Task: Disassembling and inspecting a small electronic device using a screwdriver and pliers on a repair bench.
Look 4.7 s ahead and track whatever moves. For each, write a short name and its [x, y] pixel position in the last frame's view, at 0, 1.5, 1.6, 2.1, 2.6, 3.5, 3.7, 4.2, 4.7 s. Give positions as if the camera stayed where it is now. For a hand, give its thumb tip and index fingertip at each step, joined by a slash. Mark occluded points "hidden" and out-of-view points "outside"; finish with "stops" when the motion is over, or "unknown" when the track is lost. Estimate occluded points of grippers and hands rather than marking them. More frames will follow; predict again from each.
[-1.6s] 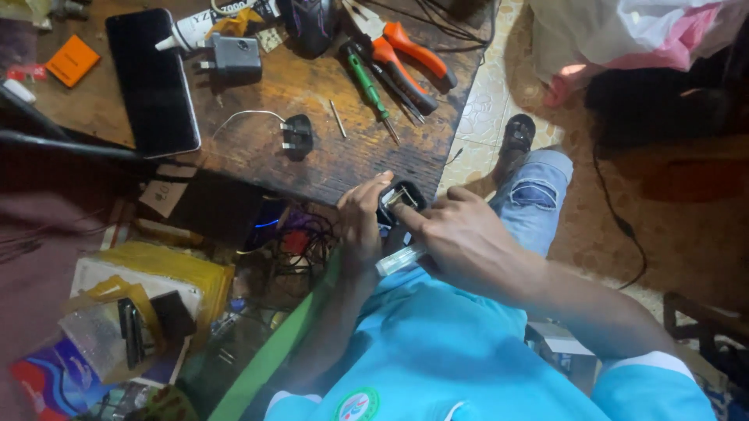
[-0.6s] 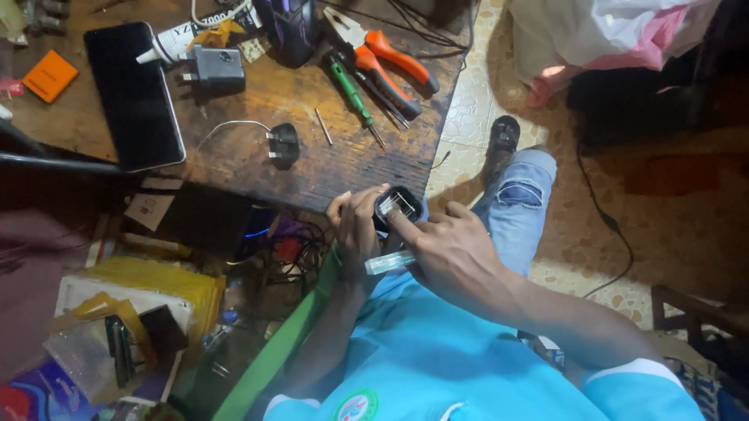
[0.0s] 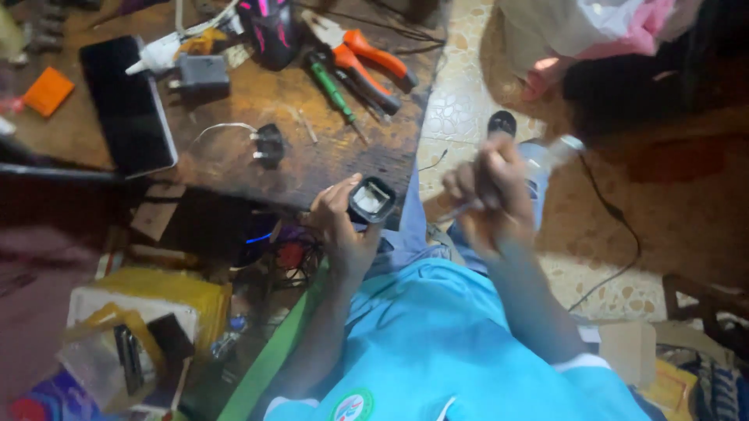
black charger casing: [372, 201] [361, 195] [351, 192] [335, 185] [330, 188] [326, 184] [329, 182] [335, 184] [343, 179]
clear-handled screwdriver: [468, 207] [444, 214] [442, 220] [420, 204] [382, 208] [363, 208] [371, 208] [369, 210] [383, 181]
small circuit board: [376, 194] [365, 187] [356, 184] [341, 177] hidden hidden hidden hidden [349, 171]
white putty lump: [366, 201] [357, 195] [347, 192] hidden hidden hidden hidden hidden [336, 180]
left hand: [383, 199]/[355, 184] [379, 207]/[336, 171] [365, 207]/[336, 165] [349, 197]/[336, 181] [358, 194]/[316, 144] [348, 185]/[302, 135] [352, 186]/[314, 132] [360, 193]/[335, 149] [353, 194]/[331, 145]
right hand: [491, 162]/[488, 155] [402, 203]/[393, 185] [407, 210]/[401, 193] [376, 188]/[364, 170] [348, 190]/[331, 197] [344, 190]/[346, 182] [354, 186]/[354, 181] [357, 182]/[353, 184] [369, 174]/[360, 160]

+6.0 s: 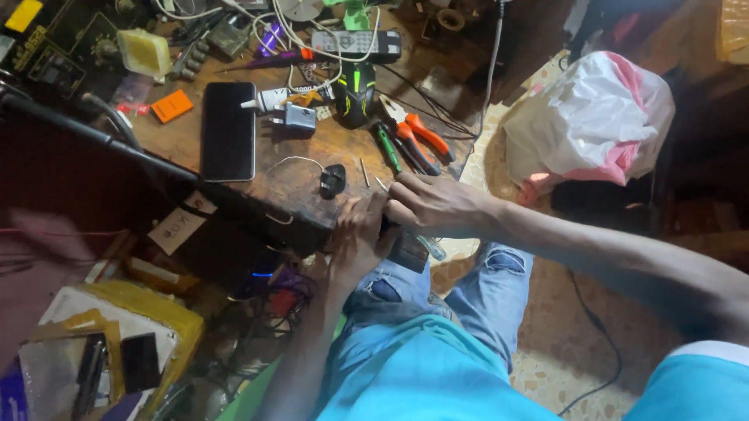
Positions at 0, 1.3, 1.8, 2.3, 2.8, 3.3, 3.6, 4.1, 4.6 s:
black charger casing: [387, 220] [407, 212] [401, 211] [402, 212] [400, 211] [410, 211] [403, 213] [389, 221] [392, 223]
clear-handled screwdriver: [418, 234] [473, 223] [459, 220] [470, 217] [469, 216] [457, 231] [429, 225] [419, 237] [413, 226]
left hand: [398, 231]/[390, 206] [424, 224]/[421, 191] [398, 222]/[414, 188] [410, 222]/[409, 197] [410, 222]/[408, 197] [421, 218]/[423, 193] [409, 215]/[406, 199] [402, 221]/[394, 229] [394, 214]/[391, 227]
right hand: [401, 209]/[402, 206] [431, 211]/[430, 218] [431, 207]/[427, 215] [437, 204]/[434, 220] [444, 204]/[436, 213] [425, 232]/[441, 204] [403, 230]/[415, 201] [396, 236]/[404, 208] [396, 245]/[401, 193]

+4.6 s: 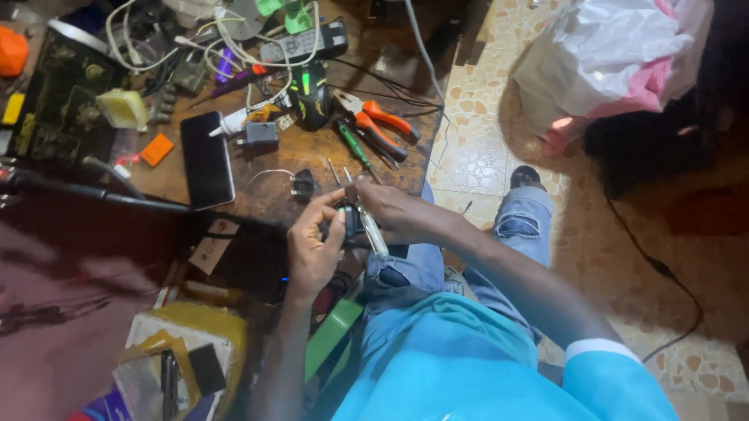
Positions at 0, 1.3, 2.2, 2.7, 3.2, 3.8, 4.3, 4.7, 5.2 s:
black charger casing: [345, 221] [338, 212] [342, 213] [345, 216] [346, 219] [347, 220] [356, 232] stops
clear-handled screwdriver: [367, 220] [399, 193] [339, 111] stops
orange-handled pliers: [373, 119] [373, 119] [378, 114] [423, 224] [412, 227] [407, 223] [413, 220] [419, 219] [421, 219]
small circuit board: hidden [347, 204] [352, 206] [357, 209] [359, 214] [358, 215] [368, 221] stops
left hand: [342, 212]/[343, 225] [362, 221]/[325, 195] [363, 226]/[337, 197] [354, 231]/[349, 192] [356, 235]/[353, 200] [355, 233]/[356, 199] [365, 246]/[369, 207] [353, 247]/[369, 200] [350, 244]/[370, 196]
right hand: [354, 241]/[351, 190] [389, 201]/[373, 170] [374, 139]/[382, 73] [439, 199]/[409, 200] [410, 232]/[396, 233] [400, 225]/[383, 227] [422, 227]/[406, 211] [434, 225]/[414, 213] [438, 224]/[414, 207]

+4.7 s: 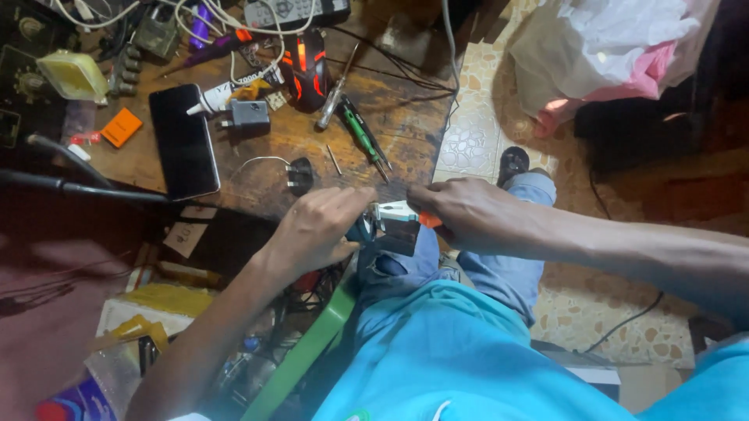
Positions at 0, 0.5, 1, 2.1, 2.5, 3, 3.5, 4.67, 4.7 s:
black charger casing: [363, 226] [364, 226] [367, 230] [320, 207] [356, 203] [352, 185] stops
orange-handled pliers: [429, 218] [433, 216] [446, 222] [502, 182] [478, 179] [481, 220] [528, 303] [422, 137] [421, 136]
small circuit board: [376, 216] [382, 213] [396, 213] [439, 152] [416, 150] [441, 214] [508, 335] [383, 99] [381, 99]
white putty lump: hidden hidden hidden [322, 207] [354, 203] [354, 183] [354, 181] [347, 182] [348, 182]
left hand: [355, 245]/[377, 197] [352, 243]/[378, 193] [347, 239]/[377, 197] [321, 214]/[324, 179] [381, 206]/[355, 172] [372, 195]/[349, 176] [373, 194]/[351, 175] [362, 192]/[353, 180] [362, 192]/[353, 180]
right hand: [447, 226]/[426, 212] [451, 224]/[426, 205] [463, 231]/[441, 212] [504, 195]/[490, 172] [472, 200]/[461, 178] [459, 242]/[445, 224] [482, 320]/[475, 313] [433, 156]/[427, 127] [434, 155]/[426, 126]

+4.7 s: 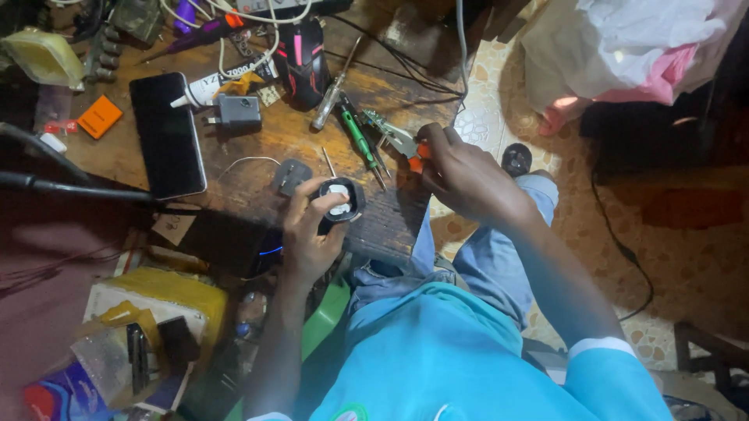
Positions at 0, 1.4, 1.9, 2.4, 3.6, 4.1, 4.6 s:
black charger casing: [341, 200] [338, 211] [328, 220] [337, 351] [342, 235] [346, 232] [353, 227]
orange-handled pliers: [419, 156] [456, 286] [407, 207] [386, 99] [364, 70] stops
white putty lump: [339, 199] [340, 212] [326, 219] hidden [341, 240] [348, 236] [355, 229]
left hand: [353, 209]/[344, 199] [361, 218]/[347, 205] [337, 214]/[324, 192] [361, 350]/[368, 330] [340, 222]/[337, 208] [344, 217]/[342, 207] [347, 211]/[349, 202]
right hand: [432, 174]/[425, 142] [454, 285]/[430, 258] [423, 205]/[409, 185] [392, 91]/[396, 92] [355, 237]/[344, 231] [357, 242]/[354, 237] [362, 231]/[352, 223]

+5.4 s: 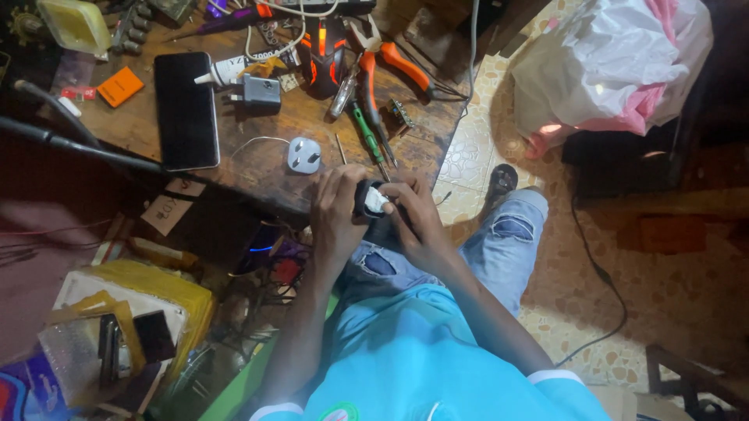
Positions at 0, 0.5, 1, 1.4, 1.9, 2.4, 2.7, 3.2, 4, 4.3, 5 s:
black charger casing: [372, 200] [357, 195] [348, 193] [252, 212] [284, 197] [297, 173] [301, 175] [308, 183] stops
white putty lump: [376, 200] [407, 201] [411, 225] [377, 212] [338, 197] [339, 193] [372, 186] [366, 188] [357, 192] [357, 192] [357, 199]
left hand: [372, 190]/[370, 173] [365, 200]/[345, 172] [377, 194]/[344, 174] [289, 201]/[252, 193] [319, 189]/[271, 177] [328, 175]/[280, 149] [330, 179]/[285, 151] [340, 192]/[288, 159] [379, 296]/[374, 238] [412, 269]/[395, 226] [370, 198]/[354, 181]
right hand: [385, 206]/[374, 192] [426, 196]/[400, 185] [415, 219]/[390, 205] [348, 216]/[335, 171] [341, 213]/[330, 187] [340, 205]/[332, 190] [373, 192]/[372, 162] [446, 375]/[451, 396] [464, 193]/[382, 184] [426, 264]/[394, 268] [395, 156]/[391, 139]

